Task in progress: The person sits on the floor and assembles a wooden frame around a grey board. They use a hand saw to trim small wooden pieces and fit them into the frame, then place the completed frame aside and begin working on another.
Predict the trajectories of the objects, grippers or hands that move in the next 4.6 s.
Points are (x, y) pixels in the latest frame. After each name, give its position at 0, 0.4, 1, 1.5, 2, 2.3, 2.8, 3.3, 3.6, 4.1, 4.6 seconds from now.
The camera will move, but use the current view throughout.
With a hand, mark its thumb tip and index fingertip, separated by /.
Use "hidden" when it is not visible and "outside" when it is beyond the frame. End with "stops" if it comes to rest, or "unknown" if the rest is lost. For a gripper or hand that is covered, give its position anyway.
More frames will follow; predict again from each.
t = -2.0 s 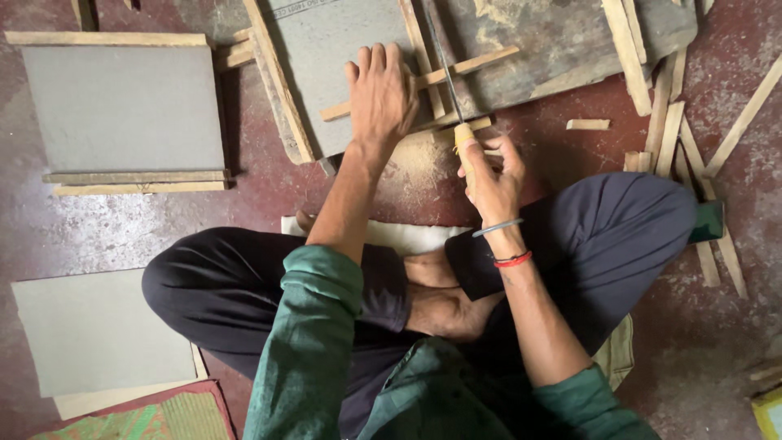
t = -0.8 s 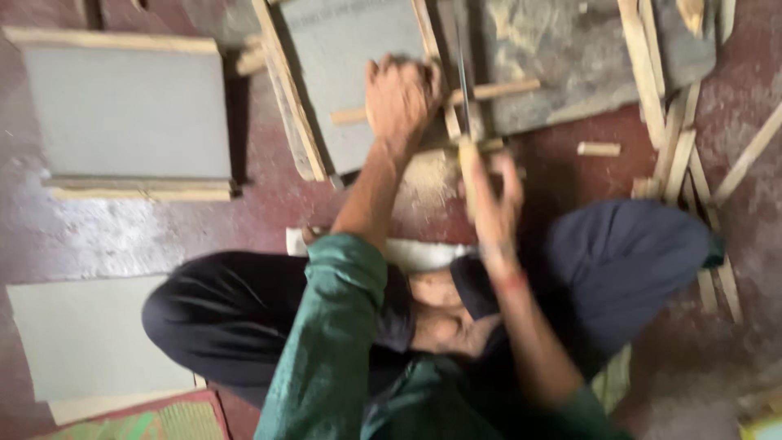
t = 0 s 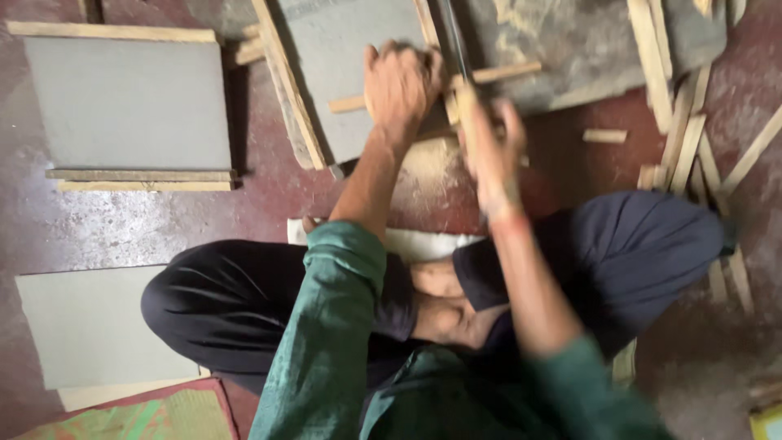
hand saw with wooden handle: (466, 76) (468, 75) (465, 76) (464, 92) (472, 127) (461, 96) (455, 68) (463, 119) (469, 134) (490, 120) (499, 68)
short wooden strip: (436, 86) (437, 79) (434, 79) (434, 95) (431, 73) (427, 80) (430, 83) (430, 91) (433, 94) (390, 92) (386, 124)
left hand: (434, 54)/(421, 79) (438, 53)/(422, 71) (437, 58)/(419, 74) (433, 62)/(419, 79) (425, 35)/(413, 60) (423, 38)/(412, 71) (426, 54)/(413, 76) (431, 38)/(415, 49) (434, 38)/(417, 55) (427, 47)/(413, 74) (428, 82)/(413, 89)
right hand: (475, 117)/(477, 121) (476, 126)/(479, 127) (474, 120)/(476, 127) (475, 136)/(478, 134) (486, 165)/(485, 164) (472, 125)/(477, 130) (468, 113)/(472, 110) (468, 134)/(468, 138) (470, 140)/(472, 147) (497, 164)/(500, 167) (512, 118)/(536, 93)

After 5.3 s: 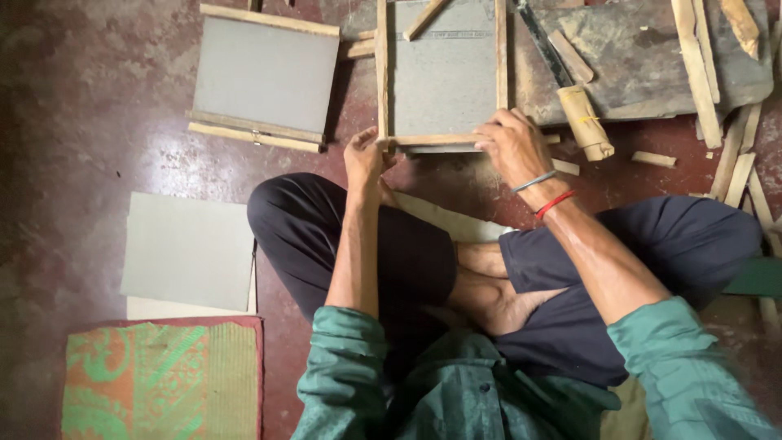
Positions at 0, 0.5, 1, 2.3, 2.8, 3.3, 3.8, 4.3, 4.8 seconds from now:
grey board with printed stripe and wooden frame: (442, 67) (444, 72) (444, 66) (448, 63) (447, 64) (457, 63) (454, 56) (422, 56) (397, 28)
short wooden strip: (440, 139) (443, 146) (446, 141) (447, 140) (446, 139) (440, 135) (441, 132) (415, 139) (367, 106)
short wooden strip: (426, 16) (426, 16) (426, 16) (426, 16) (426, 16) (426, 16) (426, 16) outside (452, 15)
left hand: (384, 141)/(377, 130) (391, 143)/(380, 131) (393, 140)/(380, 129) (394, 141)/(381, 125) (391, 135)/(380, 122) (385, 122)/(372, 112) (385, 125)/(374, 114) (378, 125)/(363, 123) (341, 70)/(336, 74)
right hand: (477, 148)/(477, 138) (479, 151)/(476, 141) (482, 147)/(479, 135) (482, 148)/(483, 132) (486, 149)/(487, 132) (480, 158)/(479, 137) (481, 156)/(480, 134) (497, 1)/outside (490, 10)/outside

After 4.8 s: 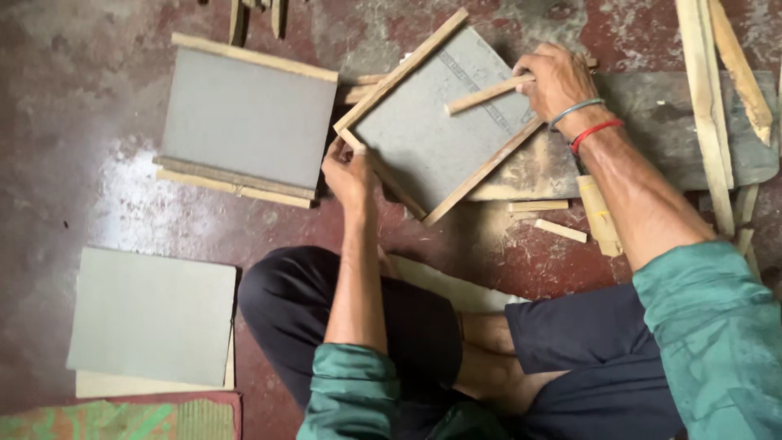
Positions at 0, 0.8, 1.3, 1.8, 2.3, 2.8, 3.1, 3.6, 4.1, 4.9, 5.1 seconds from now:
hand saw with wooden handle: (584, 174) (584, 174) (584, 174) (588, 173) (579, 164) (574, 163) (577, 164) (575, 186) (595, 164) stops
grey board with printed stripe and wooden frame: (442, 120) (437, 100) (455, 115) (508, 29) outside outside outside stops
short wooden strip: (385, 176) (375, 151) (385, 173) (418, 102) outside outside outside stops
short wooden strip: (491, 93) (497, 39) (518, 61) hidden hidden hidden hidden hidden hidden hidden hidden
plain grey board with two wooden rails: (248, 119) (248, 119) (248, 119) (248, 119) (248, 119) (248, 119) (248, 119) (275, 152) (257, 131) (361, 108) (425, 133)
long orange-brown pointed wooden strip: (738, 67) (738, 67) (738, 67) (738, 67) (738, 67) (738, 67) (738, 67) (738, 67) (738, 67) (704, 41) (731, 40)
left hand: (357, 135)/(348, 134) (353, 126)/(335, 114) (358, 150)/(354, 142) (343, 75)/(360, 79) outside outside (399, 85)/(375, 64) (280, 196)/(274, 175) (274, 196)/(284, 177) (347, 179)/(367, 166) (403, 204)/(423, 180)
right hand: (523, 81)/(520, 71) (509, 75)/(517, 65) (566, 170)/(582, 147) (577, 195)/(590, 173) (575, 191)/(583, 168) (570, 192)/(578, 170) (573, 196)/(580, 176) (568, 217)/(578, 195) (614, 235)/(620, 212) (700, 126)/(707, 129) (742, 128)/(716, 139)

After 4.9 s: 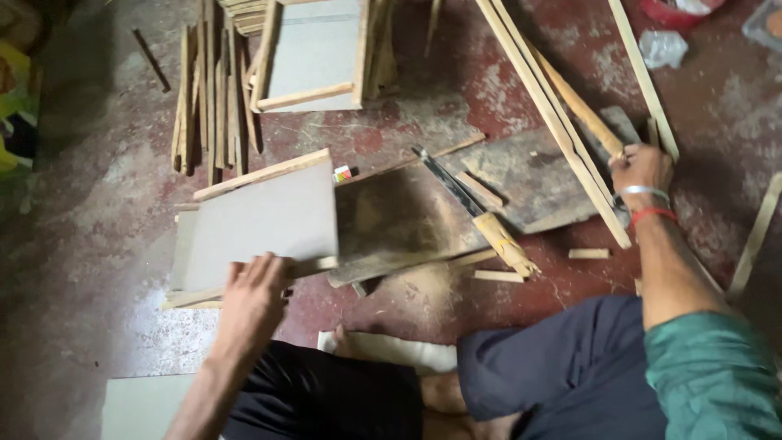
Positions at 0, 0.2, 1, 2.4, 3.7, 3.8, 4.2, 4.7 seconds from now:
plain grey board with two wooden rails: (263, 226) (326, 231) (368, 274) (383, 231) (404, 213) (407, 204) (403, 202) (401, 208)
long orange-brown pointed wooden strip: (569, 93) (594, 85) (587, 143) (529, 303) (539, 245) (533, 241) (504, 231) (518, 268)
left hand: (268, 281)/(286, 266) (331, 290)/(344, 266) (432, 251)/(415, 217) (313, 281)/(296, 278) (340, 182)/(325, 169) (346, 180)/(329, 167) (351, 259)/(336, 243) (351, 276)/(345, 248)
right hand: (615, 155)/(625, 155) (658, 146)/(641, 162) (585, 298)/(581, 295) (523, 291)/(513, 278) (550, 244)/(540, 231) (547, 242)/(536, 230) (474, 236)/(466, 212) (457, 262)/(445, 250)

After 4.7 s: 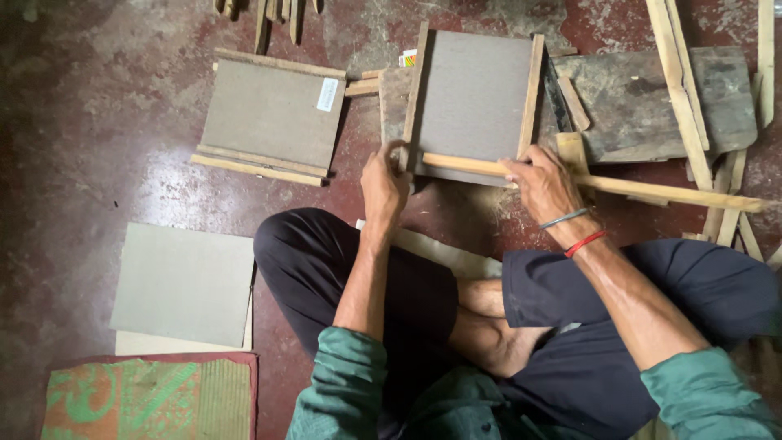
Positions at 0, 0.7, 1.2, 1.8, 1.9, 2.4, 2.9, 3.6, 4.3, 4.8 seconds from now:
hand saw with wooden handle: (566, 127) (566, 127) (566, 127) (574, 123) (577, 125) (595, 112) (640, 105) (640, 105) (631, 104) outside
plain grey board with two wooden rails: (474, 108) (479, 100) (479, 100) (479, 100) (479, 100) (479, 100) (492, 100) (491, 79) stops
long orange-brown pointed wooden strip: (593, 182) (582, 184) (587, 186) (588, 183) (590, 183) (602, 125) (604, 119) (607, 112) (623, 113) (618, 141)
left hand: (401, 171)/(401, 141) (409, 165)/(416, 152) (427, 173)/(437, 167) (430, 171)/(438, 166) (430, 171)/(439, 166) (437, 165)/(439, 162) (439, 164)/(442, 158) (439, 159)/(442, 150) (440, 160)/(444, 152) (442, 164)/(444, 157)
right hand: (512, 177)/(502, 163) (500, 178)/(489, 168) (503, 183)/(495, 169) (557, 192)/(582, 193) (557, 193)/(579, 195) (586, 178)/(588, 174) (528, 196)/(534, 186) (563, 173)/(578, 148) (618, 156)/(625, 154) outside

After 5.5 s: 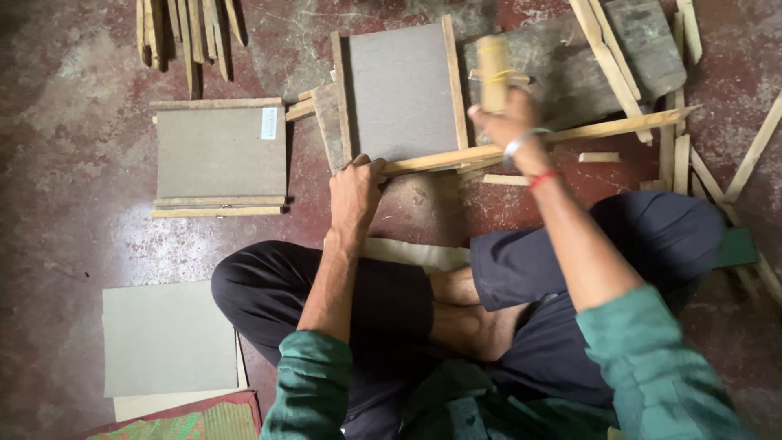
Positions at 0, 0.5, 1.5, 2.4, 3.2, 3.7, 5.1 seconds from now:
hand saw with wooden handle: (492, 55) (437, 37) (617, 45) (653, 38) (442, 89) (534, 24) (418, 212)
plain grey board with two wooden rails: (398, 95) (398, 95) (398, 95) (398, 95) (398, 95) (379, 86) (407, 108)
long orange-brown pointed wooden strip: (538, 139) (509, 139) (534, 129) (534, 134) (429, 44) (505, 14) (505, 14)
bunch of long pale wooden slats: (608, 64) (608, 64) (598, 47) (632, 42) (638, 47) stops
long thin pale wooden strip: (689, 29) (689, 29) (689, 29) (689, 29) (689, 29) (689, 29) (468, 102)
left hand: (379, 175)/(384, 168) (375, 172)/(388, 162) (363, 170)/(372, 163) (365, 171)/(372, 166) (443, 171)/(438, 164) (342, 173)/(326, 146) (427, 204)/(431, 192)
right hand: (471, 112)/(487, 108) (454, 99)/(475, 82) (611, 111)/(652, 110) (667, 98)/(699, 86) (432, 160)/(441, 152) (548, 81)/(574, 66) (433, 266)/(433, 255)

